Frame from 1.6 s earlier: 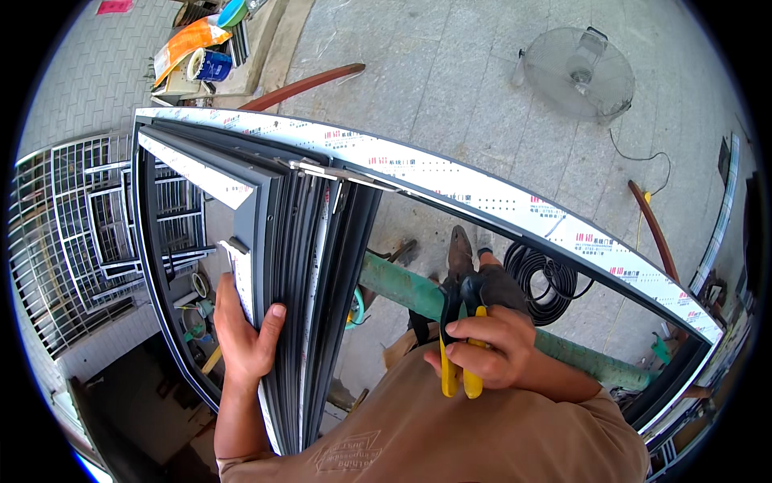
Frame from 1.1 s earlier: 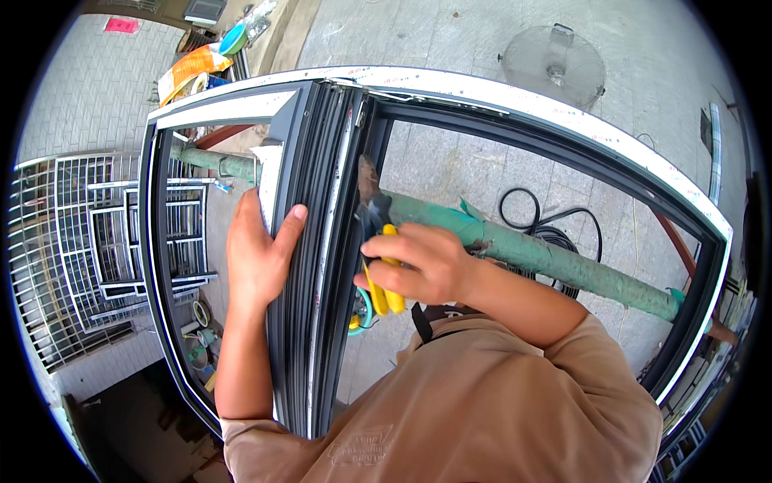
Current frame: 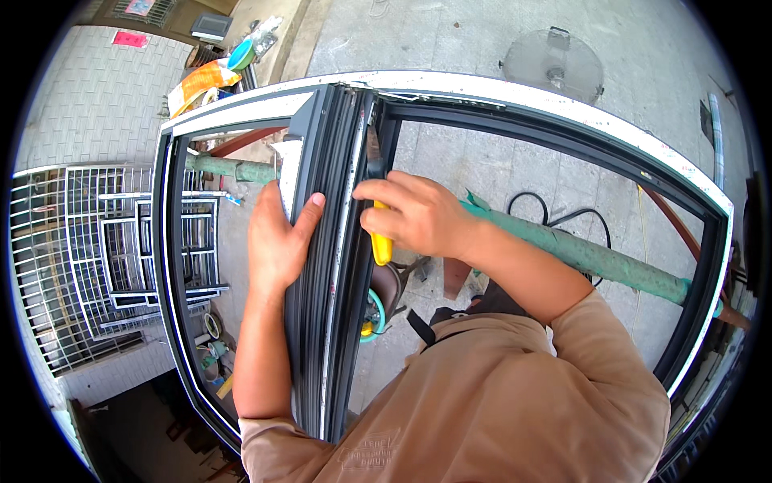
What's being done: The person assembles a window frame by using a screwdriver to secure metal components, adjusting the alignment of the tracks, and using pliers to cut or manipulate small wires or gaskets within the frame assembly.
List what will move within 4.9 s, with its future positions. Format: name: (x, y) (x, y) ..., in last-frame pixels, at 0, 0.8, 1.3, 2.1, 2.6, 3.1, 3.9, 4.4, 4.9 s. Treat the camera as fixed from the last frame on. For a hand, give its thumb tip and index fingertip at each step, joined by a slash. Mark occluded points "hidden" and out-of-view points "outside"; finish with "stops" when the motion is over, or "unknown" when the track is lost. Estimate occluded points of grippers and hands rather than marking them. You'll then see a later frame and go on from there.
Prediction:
yellow-handled pliers: (378, 193) (602, 162) (576, 140) (454, 286) (362, 262) (388, 233) (236, 184) (249, 183) (256, 180)
yellow T-handle hex screwdriver: hidden hidden hidden (429, 245) (375, 224) (397, 204) (447, 132) stops
left hand: (317, 199)/(295, 195) (306, 192)/(291, 185) (312, 191)/(293, 190) (463, 330)/(436, 266) (336, 272)/(393, 245) (356, 239)/(412, 220) (227, 173)/(266, 193) (228, 166)/(255, 174) (241, 163)/(259, 169)
right hand: (375, 233)/(374, 225) (628, 172)/(622, 163) (604, 142)/(595, 136) (453, 322)/(445, 271) (463, 307)/(440, 237) (459, 282)/(452, 244) (460, 147)/(460, 134) (453, 150)/(452, 135) (454, 140)/(454, 147)

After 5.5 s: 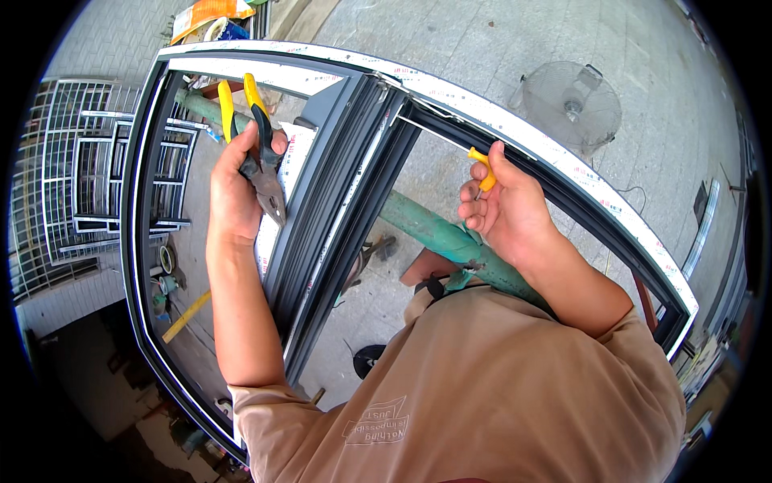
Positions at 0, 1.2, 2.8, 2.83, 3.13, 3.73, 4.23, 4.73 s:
yellow-handled pliers: (253, 147) (260, 146) (300, 446) (300, 451) outside (308, 482) (302, 464) (305, 464)
yellow T-handle hex screwdriver: (467, 151) (476, 143) (347, 381) (343, 388) (335, 422) (330, 415) (312, 434) (310, 436)
left hand: (246, 125)/(268, 136) (256, 119)/(278, 135) (310, 446)/(306, 439) (310, 451)/(305, 444) outside (310, 477)/outside (306, 464)/(299, 469) (308, 463)/(302, 469)
right hand: (501, 142)/(476, 176) (498, 137)/(481, 180) (354, 390)/(371, 383) (350, 397)/(366, 389) (344, 427)/(346, 421) (338, 420)/(336, 413) (320, 440)/(319, 433) (316, 443)/(318, 435)

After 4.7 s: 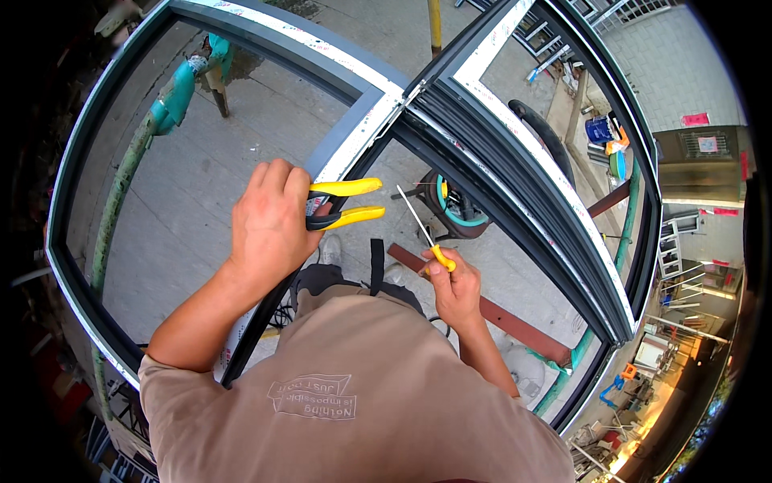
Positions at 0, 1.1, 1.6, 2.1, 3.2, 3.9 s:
yellow-handled pliers: (323, 205) (430, 281) (384, 282) (374, 300) (274, 303) (280, 287)
yellow T-handle hex screwdriver: (433, 246) (439, 287) hidden hidden (320, 86) (321, 89)
left hand: (317, 208)/(300, 191) (442, 276)/(450, 287) (410, 284)/(401, 273) (378, 301)/(360, 275) (348, 142)/(308, 117) (350, 142)/(311, 125)
right hand: (429, 262)/(426, 257) (434, 303)/(436, 288) (428, 339)/(435, 284) (367, 344)/(379, 284) (281, 361)/(285, 358) (279, 340)/(286, 333)

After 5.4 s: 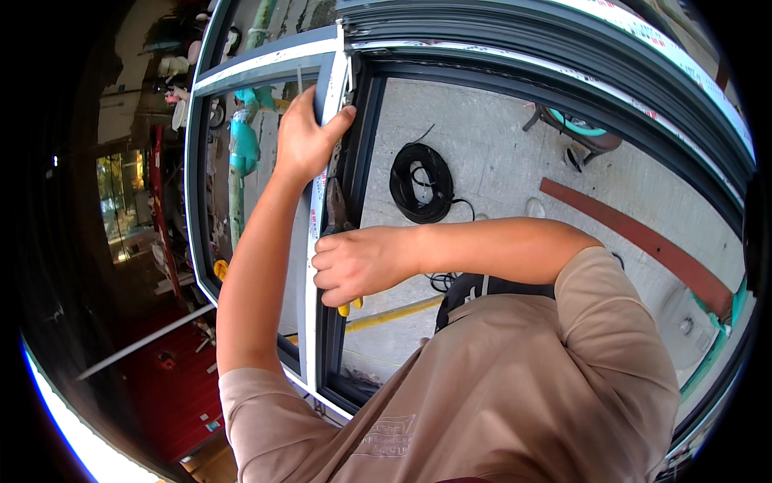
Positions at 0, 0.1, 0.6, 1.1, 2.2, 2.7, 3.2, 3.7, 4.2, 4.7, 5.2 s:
yellow-handled pliers: (340, 235) (339, 233) (320, 249) (314, 251) (312, 253) (326, 247) (336, 240) (341, 239) (344, 265) (345, 230) (458, 229)
yellow T-handle hex screwdriver: (300, 82) (298, 83) (284, 99) hidden hidden hidden hidden (291, 213) (295, 210) (295, 210) (285, 191)
left hand: (351, 108)/(318, 93) (348, 110)/(310, 89) (331, 117)/(292, 98) (324, 116)/(289, 108) (322, 124)/(292, 111) (340, 119)/(302, 106) (331, 134)/(315, 110) (301, 221)/(312, 234) (301, 225)/(310, 230) (297, 220)/(315, 237) (315, 199)/(306, 185)
right hand: (347, 292)/(349, 287) (344, 292)/(347, 288) (328, 303)/(331, 300) (324, 308)/(326, 306) (321, 311)/(325, 306) (333, 302)/(334, 295) (338, 298)/(340, 293) (342, 306)/(345, 297) (352, 318)/(351, 308) (350, 288)/(351, 283) (429, 258)/(452, 224)

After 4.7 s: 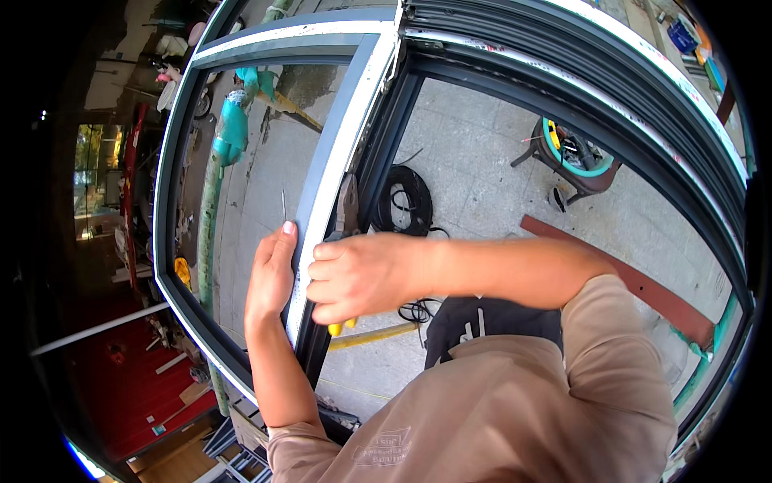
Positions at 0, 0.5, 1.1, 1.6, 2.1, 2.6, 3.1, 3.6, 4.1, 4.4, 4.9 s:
yellow-handled pliers: (345, 238) (486, 250) (559, 189) (528, 131) (504, 123) (519, 130) (477, 103) (459, 117) (462, 129) (354, 168) (336, 161)
yellow T-handle hex screwdriver: (285, 208) (279, 181) (313, 71) (305, 65) (302, 69) (304, 71) (306, 68) (308, 82) (334, 84) (367, 89) (400, 171)
left hand: (286, 219)/(302, 243) (316, 196)/(303, 180) (370, 103)/(323, 100) (363, 101)/(320, 106) (360, 107)/(318, 112) (365, 107)/(321, 109) (365, 108)/(320, 102) (369, 120)/(330, 112) (378, 110)/(330, 51) (305, 83)/(407, 112) (314, 89)/(339, 149)
right hand: (343, 307)/(347, 302) (450, 279)/(480, 243) (582, 165)/(566, 163) (496, 155)/(555, 121) (461, 149)/(530, 113) (483, 189)/(551, 130) (434, 153)/(496, 102) (437, 178)/(488, 129) (442, 216)/(483, 150) (390, 247)/(377, 246) (398, 227)/(436, 167)

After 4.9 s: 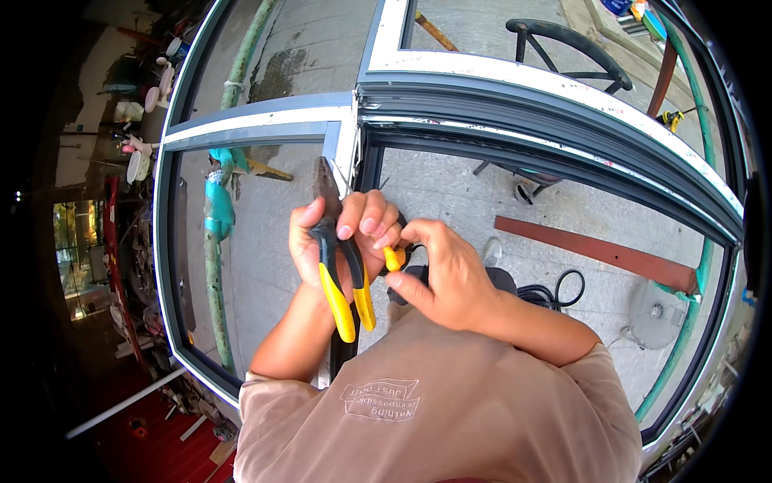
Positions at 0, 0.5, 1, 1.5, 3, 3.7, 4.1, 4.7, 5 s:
yellow-handled pliers: (338, 251) (351, 262) (286, 225) (307, 196) (326, 208) stops
yellow T-handle hex screwdriver: (384, 245) (389, 235) (390, 198) (388, 201) (382, 215) (379, 214) (380, 212) (371, 215) (372, 213)
left hand: (307, 198)/(337, 240) (348, 232)/(365, 258) (298, 216)/(297, 220) (340, 200)/(310, 176) (353, 209)/(324, 182) stops
right hand: (390, 282)/(409, 233) (384, 270)/(393, 270) (383, 224)/(397, 232) (375, 222)/(395, 235) (379, 252)/(402, 241) (371, 245)/(396, 239) (374, 247)/(373, 242) (363, 244)/(386, 247) (362, 243)/(385, 247)

